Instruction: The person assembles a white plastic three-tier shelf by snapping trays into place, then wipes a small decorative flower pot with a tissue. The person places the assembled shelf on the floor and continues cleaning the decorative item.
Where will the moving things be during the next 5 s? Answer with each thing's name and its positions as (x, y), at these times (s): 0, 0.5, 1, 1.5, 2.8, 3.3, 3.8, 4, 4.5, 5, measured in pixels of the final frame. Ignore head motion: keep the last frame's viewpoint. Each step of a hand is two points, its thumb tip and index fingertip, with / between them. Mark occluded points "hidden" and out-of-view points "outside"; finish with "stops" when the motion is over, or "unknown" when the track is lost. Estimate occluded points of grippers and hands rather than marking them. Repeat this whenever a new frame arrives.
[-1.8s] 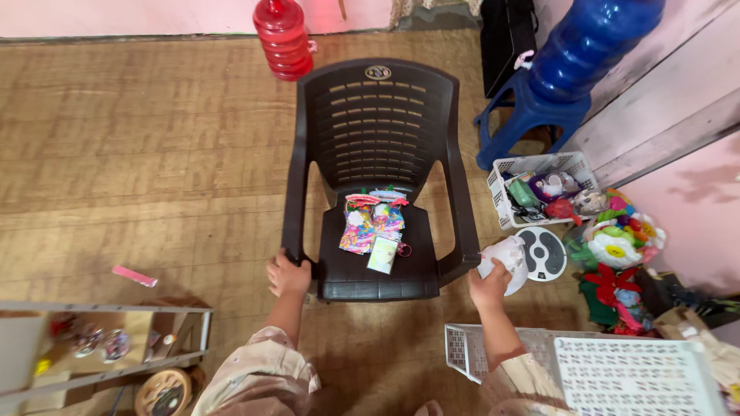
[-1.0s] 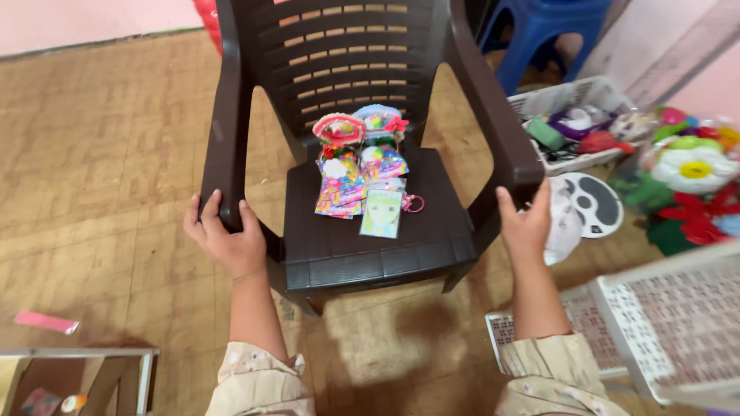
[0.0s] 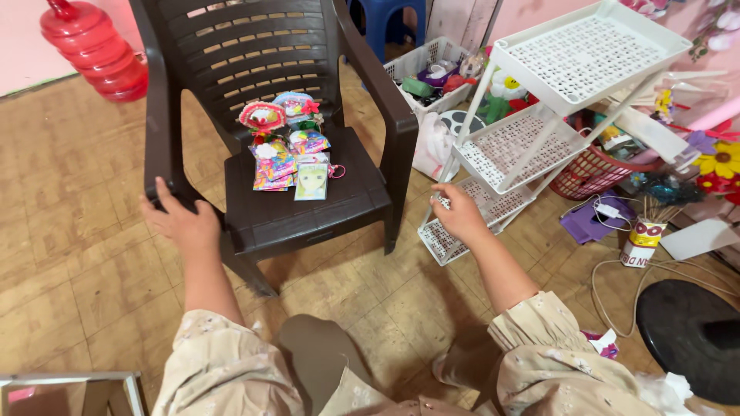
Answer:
white plastic tiered shelf: (532, 133) (532, 133) (532, 133) (513, 155) (526, 191) (521, 191) (518, 191) (518, 184) (521, 182) (522, 178)
left hand: (199, 203)/(159, 182) (333, 196)/(315, 174) (466, 220)/(459, 193) (491, 215)/(484, 204) (452, 200)/(454, 192) (448, 211)/(446, 201) (451, 210)/(451, 195) (451, 210)/(449, 199) (444, 206)/(445, 186) (398, 187)/(399, 179)
right hand: (431, 201)/(434, 187) (480, 205)/(479, 197) (506, 205)/(505, 202) (550, 212)/(553, 208) (591, 246)/(600, 237) (579, 243)/(587, 238) (576, 237)/(580, 229) (575, 235)/(583, 227) (573, 241)/(582, 234) (576, 232)/(620, 219)

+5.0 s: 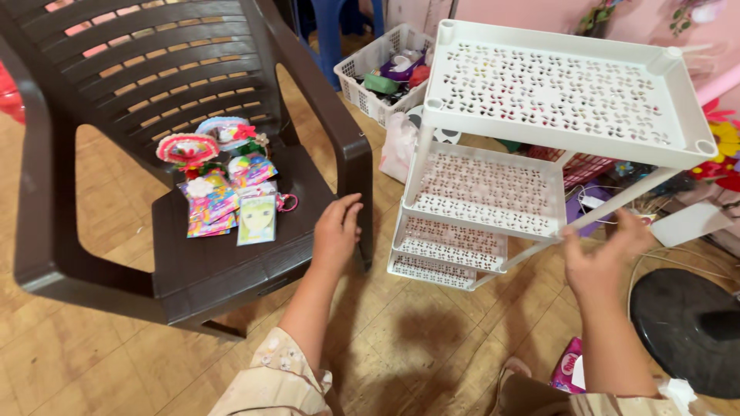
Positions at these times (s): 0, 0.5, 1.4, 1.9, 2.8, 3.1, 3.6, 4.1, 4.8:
pink-rimmed flower pot mirror ornament: (190, 155) (190, 155) (190, 155) (190, 155) (190, 155) (190, 155) (183, 156) (190, 143) (322, 188)
colorful packet with white flower: (208, 200) (208, 200) (201, 205) (194, 203) (388, 245) (342, 230) (283, 219) stops
left hand: (356, 209)/(357, 198) (284, 214)/(281, 208) (224, 222)/(223, 223) (195, 213)/(188, 207) (369, 220)/(371, 202) (288, 197)/(285, 188) (203, 178)/(171, 167) (183, 143)/(177, 134) (317, 175)/(311, 170)
right hand: (567, 234)/(615, 215) (373, 243)/(380, 212) (334, 228)/(349, 198) (336, 241)/(339, 225) (414, 250)/(414, 235) (365, 235)/(368, 225) (314, 224)/(320, 204) (329, 221)/(330, 204) (406, 253)/(410, 229)

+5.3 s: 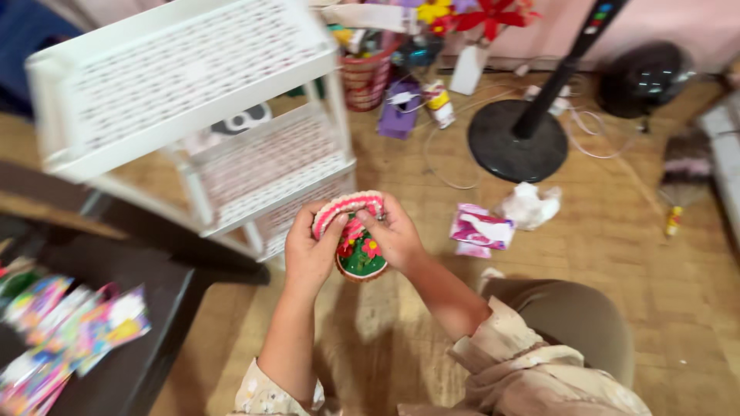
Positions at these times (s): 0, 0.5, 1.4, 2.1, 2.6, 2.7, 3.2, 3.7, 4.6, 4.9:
pink-rimmed flower pot mirror ornament: (356, 235) (410, 246) (422, 266) (433, 255) (437, 254) (436, 253) (433, 254) (430, 252) (404, 267) (360, 255)
magenta tissue pack: (482, 228) (482, 228) (456, 262) (426, 248) stops
light pink wet wipes pack: (473, 248) (473, 248) (473, 248) (486, 264) (485, 264) (485, 261) (484, 257) (484, 256) (468, 257) (468, 257)
white wet wipe: hidden hidden hidden hidden hidden hidden hidden hidden (493, 173) (436, 186)
left hand: (340, 218)/(335, 211) (405, 237)/(405, 217) (419, 256)/(424, 237) (433, 246)/(436, 228) (435, 245)/(436, 225) (434, 244)/(435, 225) (429, 247)/(431, 227) (426, 245)/(426, 226) (399, 256)/(401, 234) (352, 249)/(355, 233)
right hand: (362, 215)/(361, 201) (429, 215)/(422, 203) (467, 243)/(471, 233) (489, 267)/(495, 247) (487, 257)/(486, 256) (497, 246)/(497, 247) (483, 252)/(486, 253) (480, 256)/(486, 257) (524, 159)/(513, 159) (457, 156)/(446, 150)

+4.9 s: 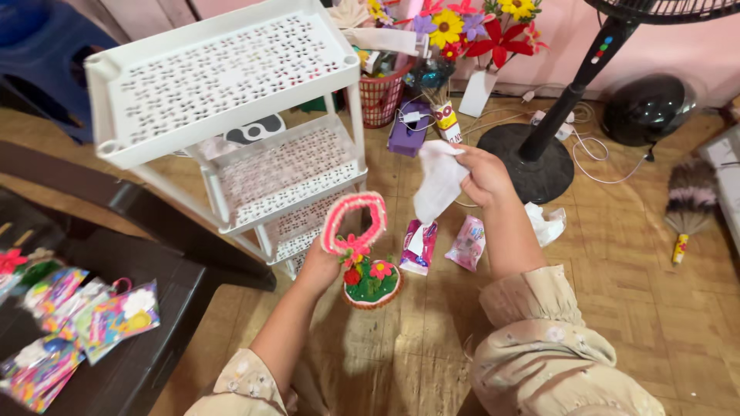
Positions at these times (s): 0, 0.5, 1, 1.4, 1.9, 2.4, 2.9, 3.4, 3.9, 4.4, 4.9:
pink-rimmed flower pot mirror ornament: (362, 250) (347, 263) (357, 274) (365, 277) (362, 280) (366, 282) (362, 285) (366, 281) (365, 282) (360, 271) (357, 272)
white wet wipe: (438, 181) (405, 221) (364, 241) (355, 246) (343, 254) (340, 256) (333, 264) (346, 254) (327, 251) (332, 244) (325, 248)
left hand: (354, 242)/(357, 227) (331, 249)/(341, 244) (334, 247)/(353, 244) (330, 249)/(362, 245) (326, 250)/(363, 252) (336, 246)/(363, 252) (337, 244)/(363, 255) (344, 251)/(364, 259) (332, 244)/(365, 248) (324, 239)/(354, 240) (322, 239)/(351, 236)
right hand: (459, 152)/(448, 146) (428, 201)/(422, 195) (393, 235)/(388, 216) (387, 233)/(381, 229) (365, 243)/(365, 234) (364, 248)/(365, 240) (360, 260)/(361, 252) (371, 244)/(379, 239) (362, 253)/(357, 244) (362, 241)/(361, 225) (367, 251)/(358, 245)

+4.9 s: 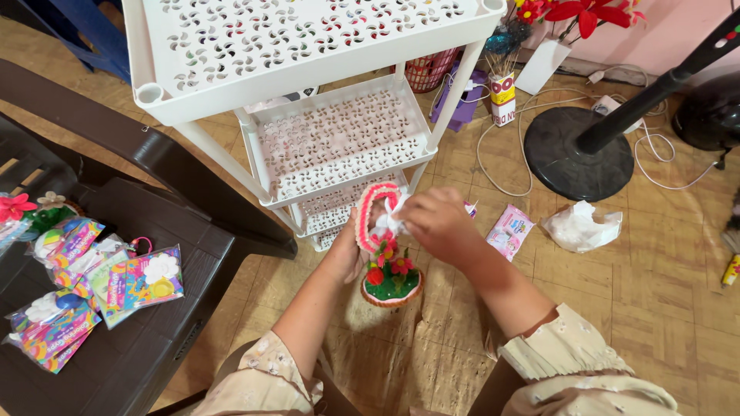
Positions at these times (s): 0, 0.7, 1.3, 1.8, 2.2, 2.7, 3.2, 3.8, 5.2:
magenta tissue pack: (469, 210) (469, 210) (469, 210) (469, 210) (469, 210) (469, 210) (469, 210) (438, 227) hidden
white wet wipe: (390, 217) (404, 219) (408, 197) (413, 212) (431, 189) (351, 156) stops
white dry tissue: hidden hidden hidden hidden hidden hidden (452, 219) (464, 197) (398, 230)
left hand: (351, 209)/(382, 208) (367, 211)/(396, 215) (360, 206)/(389, 204) (361, 214)/(384, 211) (378, 228)/(389, 218) (379, 230)/(393, 218) (374, 218)/(388, 215) (363, 210)/(398, 210) (370, 209)/(395, 214)
right hand: (406, 226)/(398, 218) (398, 224)/(399, 208) (412, 218)/(404, 204) (420, 199)/(414, 184) (443, 180)/(434, 167) (418, 170)/(412, 159) (445, 241)/(437, 231) (477, 195)/(471, 181) (393, 243)/(399, 234)

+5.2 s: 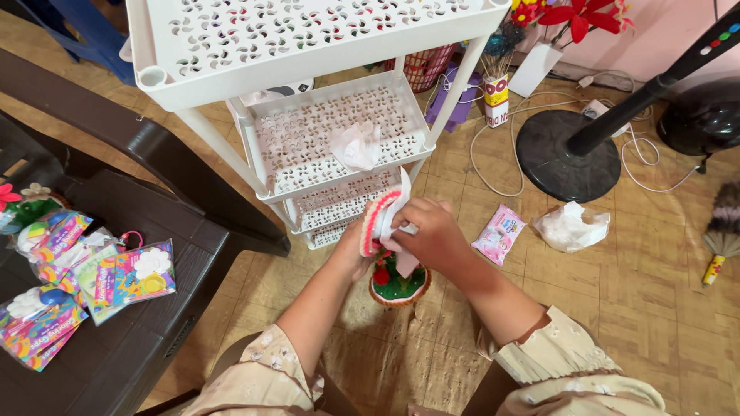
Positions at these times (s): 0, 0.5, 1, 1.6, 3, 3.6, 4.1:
pink-rimmed flower pot mirror ornament: (390, 254) (386, 252) (389, 255) (384, 251) (376, 252) (378, 242) (397, 235)
white wet wipe: (355, 146) (355, 146) (355, 146) (355, 146) (355, 146) (392, 159) (439, 179)
white dry tissue: (398, 222) (391, 215) (395, 231) (394, 198) (411, 129) (418, 123) (418, 123)
left hand: (368, 203)/(393, 208) (375, 210)/(390, 208) (379, 213)/(393, 214) (368, 211)/(381, 211) (351, 217)/(366, 217) (371, 235)/(373, 245) (392, 225)/(374, 215)
right hand: (392, 236)/(399, 226) (386, 232)/(385, 218) (392, 227)/(394, 219) (397, 236)/(387, 233) (423, 173)/(414, 145) (422, 144)/(421, 135) (466, 171)/(469, 158)

